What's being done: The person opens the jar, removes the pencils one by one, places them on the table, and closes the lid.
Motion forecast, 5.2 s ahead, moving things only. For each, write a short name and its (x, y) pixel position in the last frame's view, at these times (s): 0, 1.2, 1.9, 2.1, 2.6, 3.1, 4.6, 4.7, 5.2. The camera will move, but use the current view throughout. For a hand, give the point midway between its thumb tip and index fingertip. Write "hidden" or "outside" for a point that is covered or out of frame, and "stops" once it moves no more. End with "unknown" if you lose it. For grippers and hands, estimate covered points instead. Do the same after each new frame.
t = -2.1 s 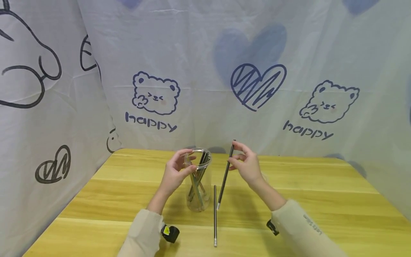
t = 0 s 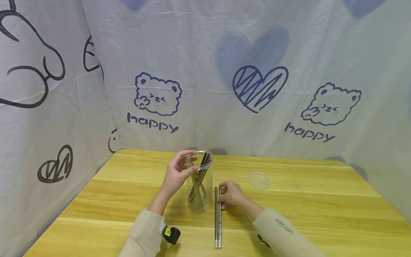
right hand: (217, 190) (216, 190) (217, 168) (219, 162) (215, 153) (209, 158) (200, 158) (200, 157) (207, 146)

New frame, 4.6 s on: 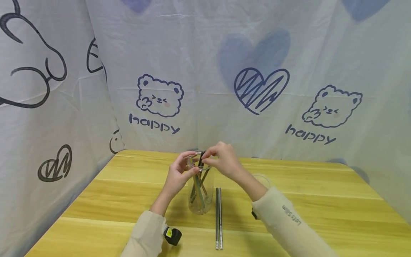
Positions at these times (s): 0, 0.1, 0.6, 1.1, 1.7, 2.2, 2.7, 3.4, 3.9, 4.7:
dark blue pencil: hidden hidden (202, 175) (209, 164) (218, 150) (230, 140) (240, 131) (237, 153) (235, 167) (231, 184)
right hand: (201, 159) (202, 158) (209, 147) (218, 137) (227, 131) (238, 123) (249, 116) (239, 137) (235, 149) (230, 163)

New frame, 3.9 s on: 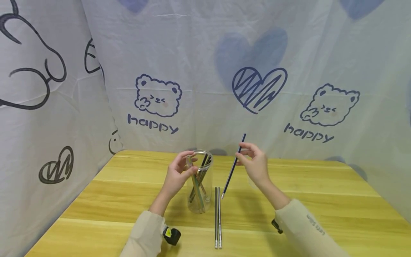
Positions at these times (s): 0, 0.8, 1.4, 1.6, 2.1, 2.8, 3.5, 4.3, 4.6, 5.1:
dark blue pencil: (234, 166) (230, 184) (228, 193) (227, 196) (226, 205) (224, 214) stops
right hand: (234, 148) (229, 163) (226, 172) (224, 174) (222, 183) (221, 191) (219, 194) (219, 193) (219, 192) (219, 185)

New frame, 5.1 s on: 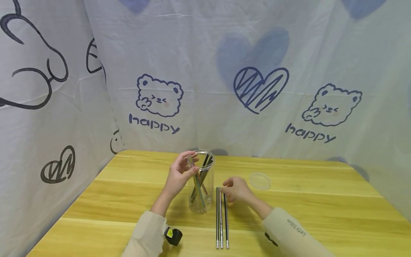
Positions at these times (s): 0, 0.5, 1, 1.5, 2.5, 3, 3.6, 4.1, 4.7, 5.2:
red pencil: hidden hidden hidden hidden hidden hidden (202, 175) (203, 170) (215, 150) (227, 137)
right hand: (220, 185) (220, 171) (218, 158) (213, 150) (194, 163) (195, 162) (203, 156) (208, 150) (219, 131) (229, 125)

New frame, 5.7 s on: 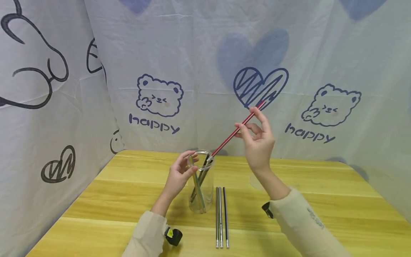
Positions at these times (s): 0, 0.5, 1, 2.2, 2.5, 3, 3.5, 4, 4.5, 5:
red pencil: (238, 130) (237, 146) (235, 163) (231, 200) (231, 205) (231, 213) (229, 215) stops
right hand: (241, 118) (240, 129) (233, 143) (228, 174) (228, 180) (227, 188) (225, 190) (223, 193) (222, 195) (223, 191)

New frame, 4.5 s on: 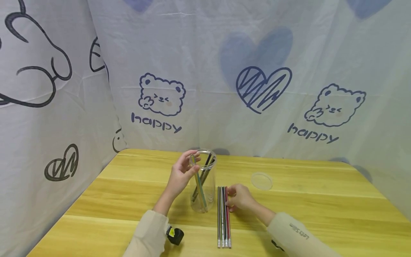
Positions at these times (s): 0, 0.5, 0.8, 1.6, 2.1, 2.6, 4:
right hand: (224, 195) (225, 191) (224, 181) (221, 154) (213, 150) (206, 152) (197, 159)

